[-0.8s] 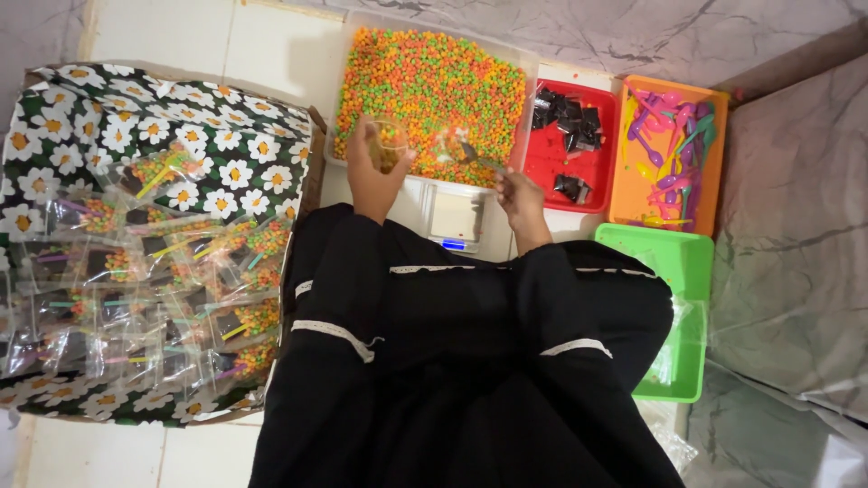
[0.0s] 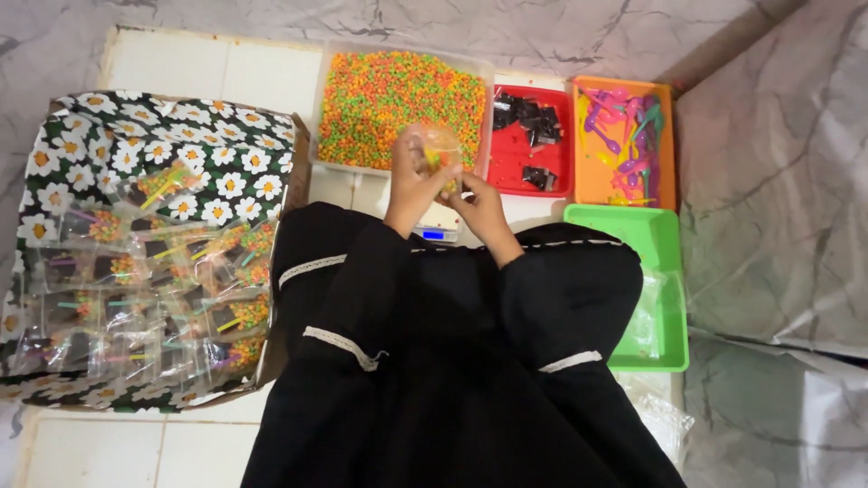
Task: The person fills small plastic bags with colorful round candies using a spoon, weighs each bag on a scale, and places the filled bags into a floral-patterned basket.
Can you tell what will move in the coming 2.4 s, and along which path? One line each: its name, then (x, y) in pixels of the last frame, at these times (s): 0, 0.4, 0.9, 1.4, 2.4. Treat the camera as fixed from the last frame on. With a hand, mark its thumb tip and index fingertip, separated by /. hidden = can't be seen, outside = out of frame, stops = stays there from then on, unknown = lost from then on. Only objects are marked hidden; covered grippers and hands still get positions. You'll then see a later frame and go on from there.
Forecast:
small clear plastic bag of candies: (438, 160) (445, 197) (464, 203) (445, 202) (445, 202)
left hand: (461, 167)/(416, 124) (448, 189)/(447, 175) (406, 248)/(396, 230) (401, 244)/(390, 232) (412, 254)/(403, 258)
right hand: (445, 194)/(447, 175) (458, 209)/(466, 177) (500, 205)/(502, 204) (477, 218)/(492, 208) (478, 237)/(483, 238)

